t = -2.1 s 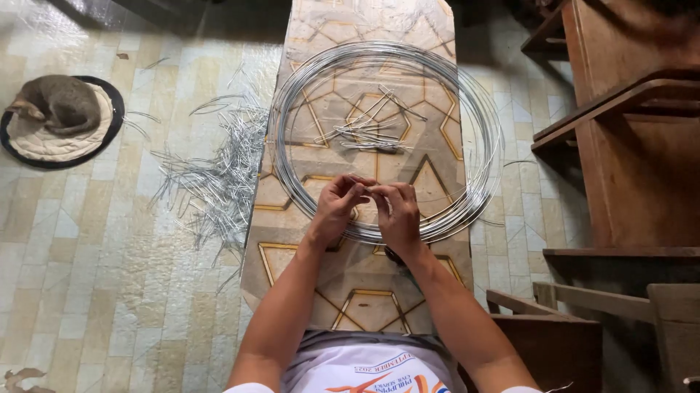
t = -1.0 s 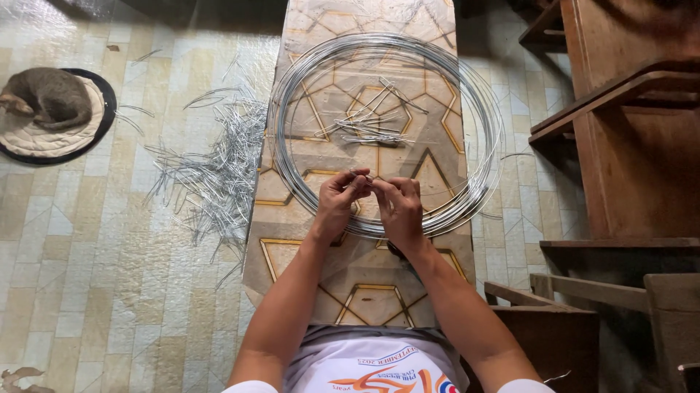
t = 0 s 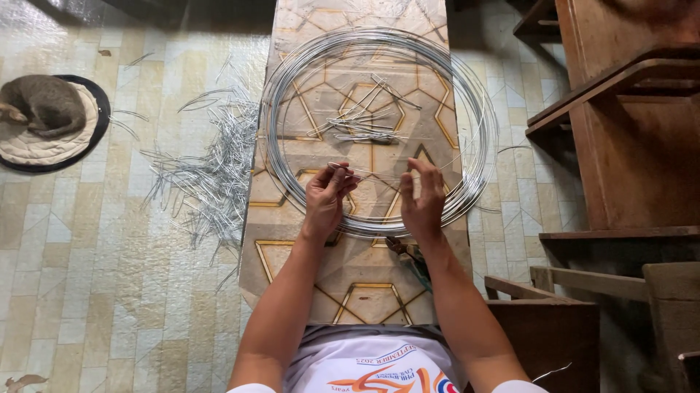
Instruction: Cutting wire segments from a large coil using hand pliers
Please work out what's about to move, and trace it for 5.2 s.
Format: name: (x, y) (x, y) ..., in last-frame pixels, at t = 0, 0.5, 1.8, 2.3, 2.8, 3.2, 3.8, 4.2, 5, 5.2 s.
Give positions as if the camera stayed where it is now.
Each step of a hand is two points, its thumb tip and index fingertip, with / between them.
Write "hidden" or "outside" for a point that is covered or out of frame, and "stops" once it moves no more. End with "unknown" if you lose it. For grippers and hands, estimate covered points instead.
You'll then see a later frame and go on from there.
large coil of silver wire: (378, 133) (377, 132) (382, 138) (388, 140) (392, 141) (382, 133) stops
short silver wire segment: (346, 170) (344, 170) (334, 167) (338, 175) (352, 181) (357, 185) (338, 173) (343, 177) (337, 175) (289, 170)
left hand: (342, 169)/(346, 164) (340, 169)/(344, 164) (333, 168)/(335, 161) (337, 173)/(343, 168) (348, 178)/(355, 172) (366, 186)/(366, 178) (354, 177)/(355, 173) (354, 181)/(356, 177) (352, 178)/(354, 172) (288, 161)/(293, 157)
right hand: (407, 175)/(409, 161) (373, 191)/(388, 167) (376, 191)/(376, 191) (379, 197)/(381, 201) (378, 196)/(380, 204) (372, 192)/(370, 188) (368, 193)/(370, 178) (375, 192)/(373, 191) (373, 188)/(371, 189) (369, 192)/(370, 192)

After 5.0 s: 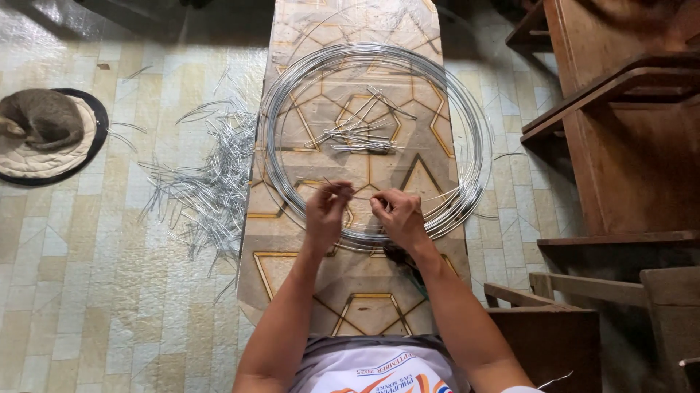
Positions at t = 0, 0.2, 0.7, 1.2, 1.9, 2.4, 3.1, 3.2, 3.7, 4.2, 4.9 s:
short silver wire segment: (335, 188) (287, 184) (339, 170) (353, 189) (368, 188) (366, 186) (372, 186) (373, 185) (365, 185) stops
left hand: (349, 190)/(351, 184) (286, 174)/(290, 171) (360, 194)/(353, 181) (356, 194)/(353, 181) (366, 203)/(370, 196) (364, 202)/(368, 197) (369, 203)/(373, 196) (370, 204)/(373, 197) (367, 209)/(369, 199) (363, 206)/(368, 197) (369, 201)/(371, 199)
right hand: (370, 200)/(368, 201) (367, 204)/(367, 204) (374, 197)/(375, 195) (377, 194)/(376, 192) (368, 200)/(365, 199) (369, 199)/(364, 198) (372, 200)/(365, 198) (371, 200)/(365, 198) (368, 198)/(364, 199) (368, 200)/(364, 193) (374, 201)/(381, 180)

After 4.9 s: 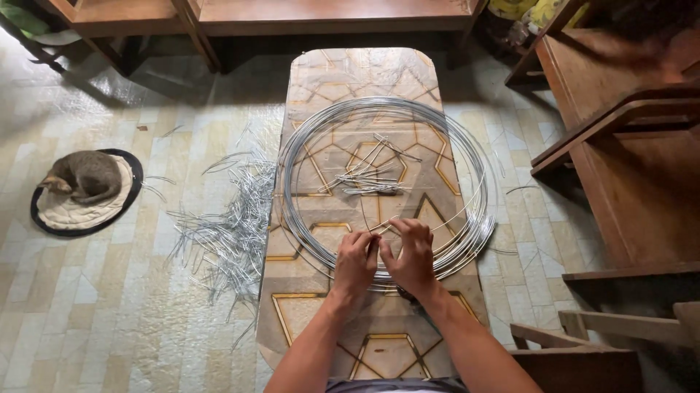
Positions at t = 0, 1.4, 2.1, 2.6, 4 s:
right hand: (383, 241)/(389, 221) (370, 243)/(425, 209) (378, 236)/(443, 211) (377, 236)/(439, 210) (380, 233)/(411, 221)

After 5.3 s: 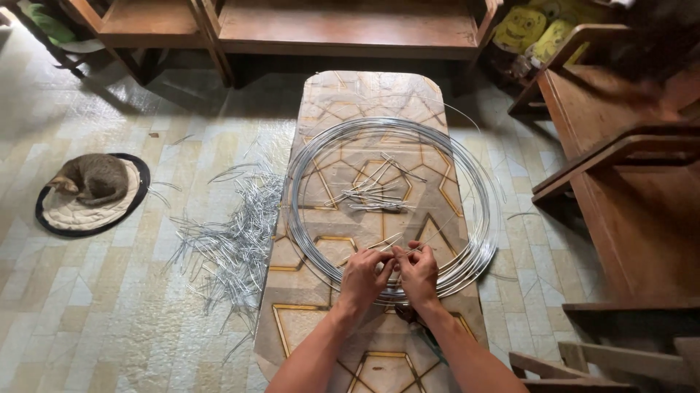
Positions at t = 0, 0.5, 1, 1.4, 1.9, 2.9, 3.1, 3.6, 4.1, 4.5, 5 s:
left hand: (394, 261)/(396, 260) (389, 260)/(390, 256) stops
right hand: (392, 248)/(407, 245) (397, 247)/(408, 247) (396, 247)/(405, 249) (398, 245)/(406, 249) (390, 247)/(394, 254) (387, 252)/(383, 264) (389, 250)/(387, 265) (391, 249)/(395, 267) (395, 243)/(402, 271) (393, 246)/(391, 269) (392, 246)/(395, 267)

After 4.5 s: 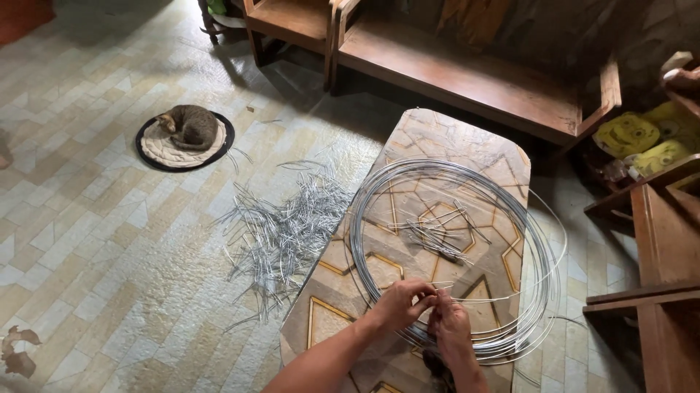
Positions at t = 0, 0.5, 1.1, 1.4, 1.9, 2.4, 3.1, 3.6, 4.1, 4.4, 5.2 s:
left hand: (435, 301)/(437, 298) (433, 304)/(437, 298) (433, 302)/(433, 298) (433, 297)/(431, 297) (433, 296)/(430, 296) (430, 297)/(429, 295) (430, 299)/(431, 293) (431, 296)/(430, 293) (423, 279)/(425, 281) (427, 282)/(429, 282) (435, 300)/(432, 301)
right hand: (444, 290)/(433, 311) (444, 290)/(439, 311) (448, 290)/(437, 315) (452, 288)/(446, 309) (449, 295)/(448, 294) (449, 293)/(448, 295) (445, 294)/(442, 296) (445, 291)/(437, 305) (429, 291)/(434, 296) (426, 290)/(429, 286) (442, 291)/(436, 305)

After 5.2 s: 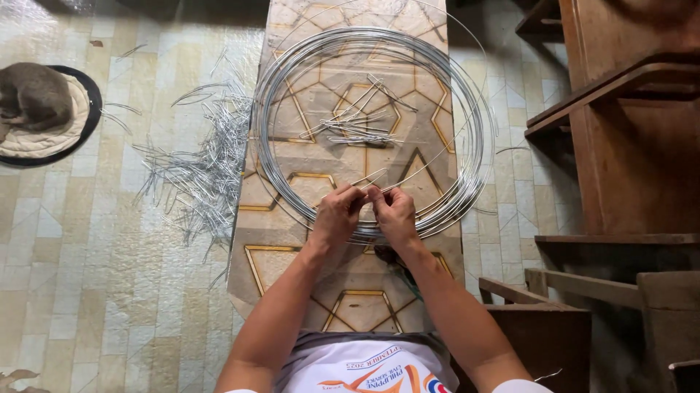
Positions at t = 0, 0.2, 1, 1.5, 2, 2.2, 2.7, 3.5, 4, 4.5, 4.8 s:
large coil of silver wire: (372, 135) (370, 135) (357, 135) (364, 137) (369, 137) (366, 136) (361, 136) (369, 134) (369, 139) (367, 144) (375, 149)
short silver wire segment: (361, 182) (360, 183) (352, 183) (355, 191) (356, 191) (355, 191) (351, 192) (356, 191) (357, 189) (357, 184) (362, 183)
left hand: (367, 198)/(365, 200) (367, 199)/(366, 200) (343, 185)/(349, 179) (338, 180)/(344, 177) (337, 180)/(343, 178) (335, 177)/(340, 176) (334, 178)/(340, 177) (334, 176)/(338, 175) (341, 182)/(344, 173) (349, 198)/(346, 195) (346, 200)/(344, 199)
right hand: (371, 186)/(371, 202) (370, 186)/(370, 201) (398, 175)/(395, 176) (403, 176)/(396, 176) (379, 185)/(401, 161) (362, 190)/(391, 165) (364, 189)/(403, 166) (370, 189)/(385, 183) (367, 193)/(370, 189) (365, 201)/(368, 206) (363, 204)/(365, 203)

